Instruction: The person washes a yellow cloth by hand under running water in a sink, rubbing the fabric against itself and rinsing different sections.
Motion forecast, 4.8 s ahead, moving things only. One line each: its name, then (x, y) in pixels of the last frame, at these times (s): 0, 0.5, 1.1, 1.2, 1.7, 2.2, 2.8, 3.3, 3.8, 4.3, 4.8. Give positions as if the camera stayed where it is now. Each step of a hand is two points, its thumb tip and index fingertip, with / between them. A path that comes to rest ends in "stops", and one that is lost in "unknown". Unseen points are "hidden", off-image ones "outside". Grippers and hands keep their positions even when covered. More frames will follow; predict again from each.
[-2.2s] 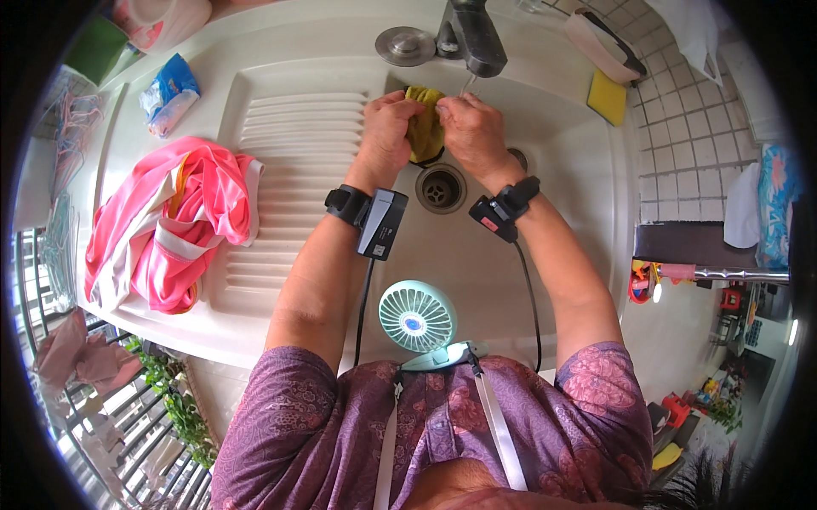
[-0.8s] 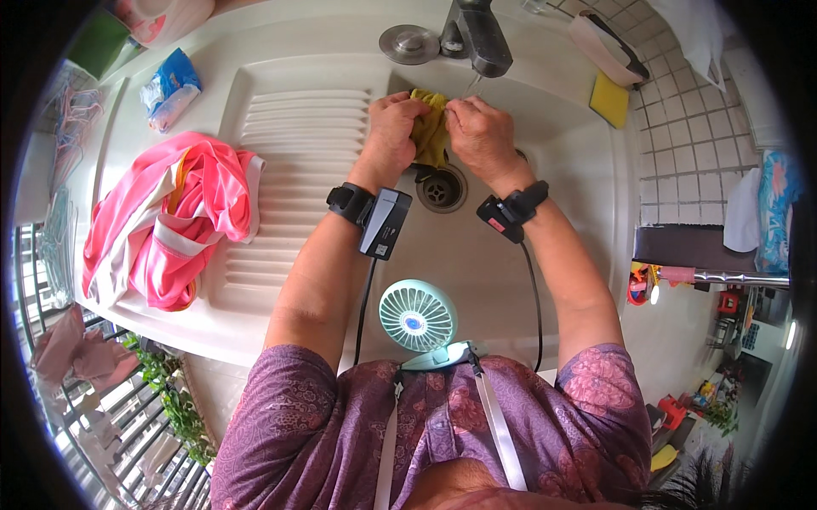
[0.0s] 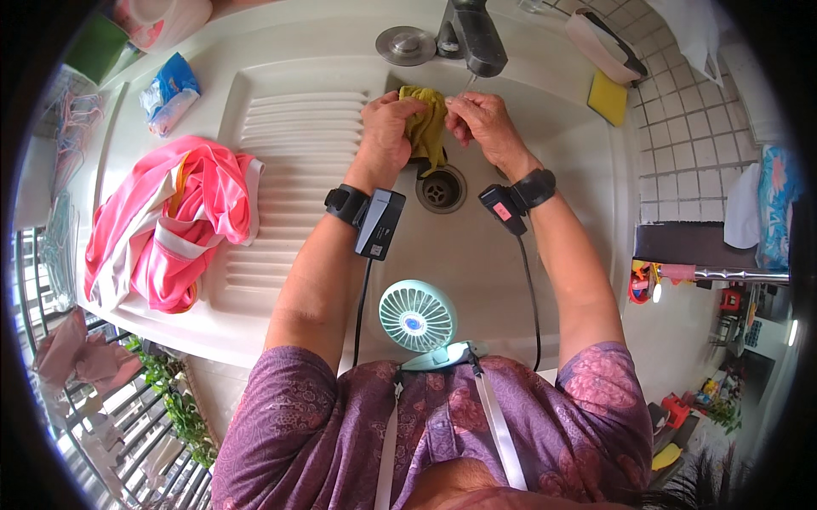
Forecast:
right hand: (451, 105)/(451, 116) (448, 111)/(449, 106) (453, 103)/(456, 107) (461, 100)/(463, 107) (468, 103)/(471, 114) (447, 109)/(454, 107) (460, 103)/(462, 107) (455, 105)/(459, 104) (481, 97)/(481, 104) (449, 111)/(455, 108) (480, 105)/(484, 118)

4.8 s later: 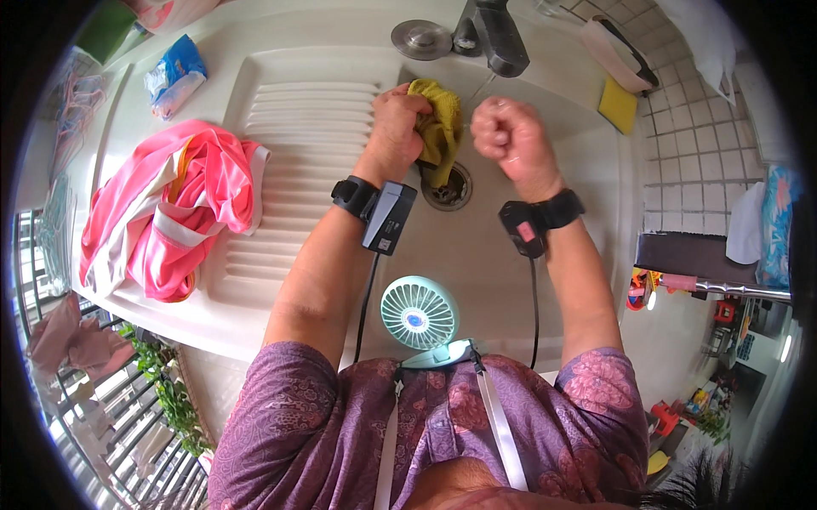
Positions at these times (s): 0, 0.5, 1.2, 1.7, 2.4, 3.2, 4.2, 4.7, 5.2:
yellow cloth with dark trim: (438, 130) (437, 123) (441, 166) (439, 131) (468, 134) (447, 120) (435, 114) (448, 99) (444, 114)
left hand: (427, 104)/(434, 87) (427, 103)/(437, 87) (453, 135)/(448, 132) (435, 97)/(440, 92) (464, 122)/(465, 121) (435, 84)/(452, 92) (441, 119)/(446, 102) (463, 119)/(464, 112) (452, 124)/(452, 109)
right hand: (492, 103)/(496, 116) (470, 108)/(470, 116) (497, 73)/(497, 86) (469, 152)/(461, 136) (490, 91)/(486, 89) (484, 102)/(479, 102) (465, 110)/(465, 105) (471, 119)/(476, 119) (475, 117)/(484, 128)

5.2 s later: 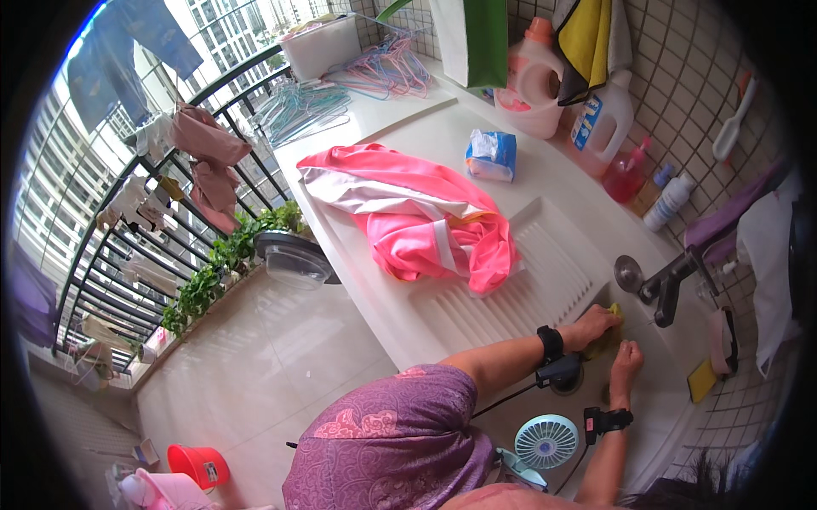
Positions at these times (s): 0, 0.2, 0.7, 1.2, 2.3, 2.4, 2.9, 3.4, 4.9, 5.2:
left hand: (607, 337)/(614, 328) (605, 339)/(614, 330) (611, 305)/(618, 313) (613, 300)/(623, 309) (614, 305)/(622, 311) (615, 307)/(622, 314) (610, 300)/(617, 307) (616, 319)/(621, 314) (611, 323)/(618, 312) (609, 319)/(621, 309)
right hand: (621, 342)/(620, 352) (620, 342)/(620, 353) (620, 349)/(618, 350) (624, 344)/(624, 344) (628, 341)/(628, 338) (626, 341)/(627, 340) (601, 358)/(605, 361) (627, 345)/(627, 340) (627, 344)/(623, 346) (626, 337)/(624, 338)

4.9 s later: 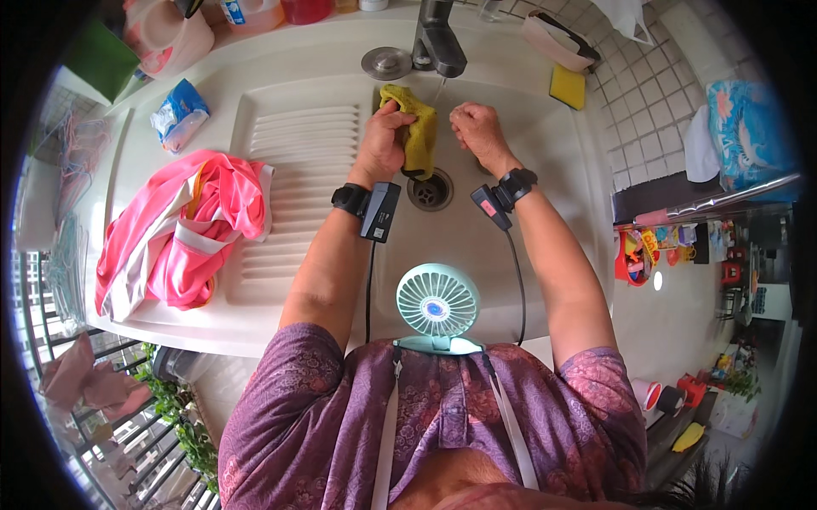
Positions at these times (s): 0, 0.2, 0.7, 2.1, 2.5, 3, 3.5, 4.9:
left hand: (413, 117)/(411, 102) (408, 116)/(412, 97) (432, 127)/(428, 103) (430, 126)/(421, 108) (432, 128)/(426, 109) (411, 120)/(422, 105) (407, 110)/(423, 102) (419, 105)/(427, 110)
right hand: (453, 118)/(451, 122) (442, 114)/(441, 117) (458, 102)/(465, 110) (460, 95)/(462, 101) (441, 116)/(440, 113) (435, 99)/(438, 102) (436, 100)/(435, 92) (437, 114)/(436, 112)

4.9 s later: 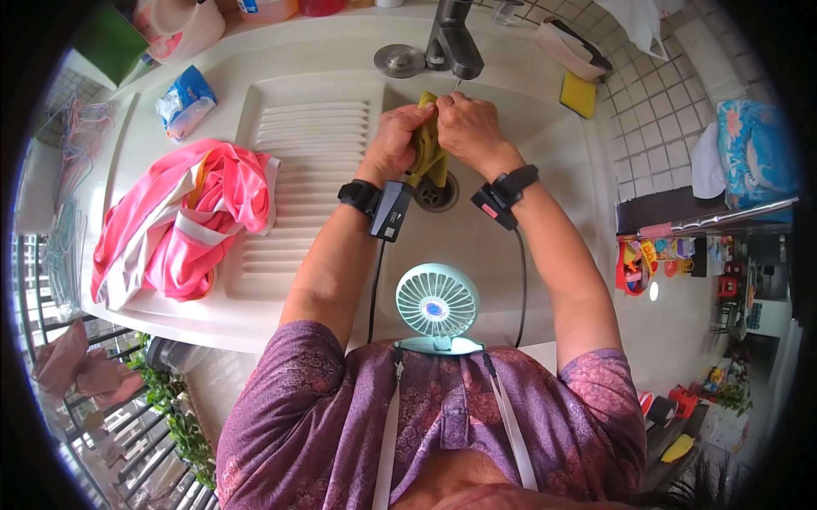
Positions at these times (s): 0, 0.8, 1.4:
left hand: (429, 105)/(437, 111) (420, 100)/(439, 104) (441, 124)/(450, 112)
right hand: (447, 115)/(446, 113) (453, 99)/(448, 105) (463, 76)/(459, 82)

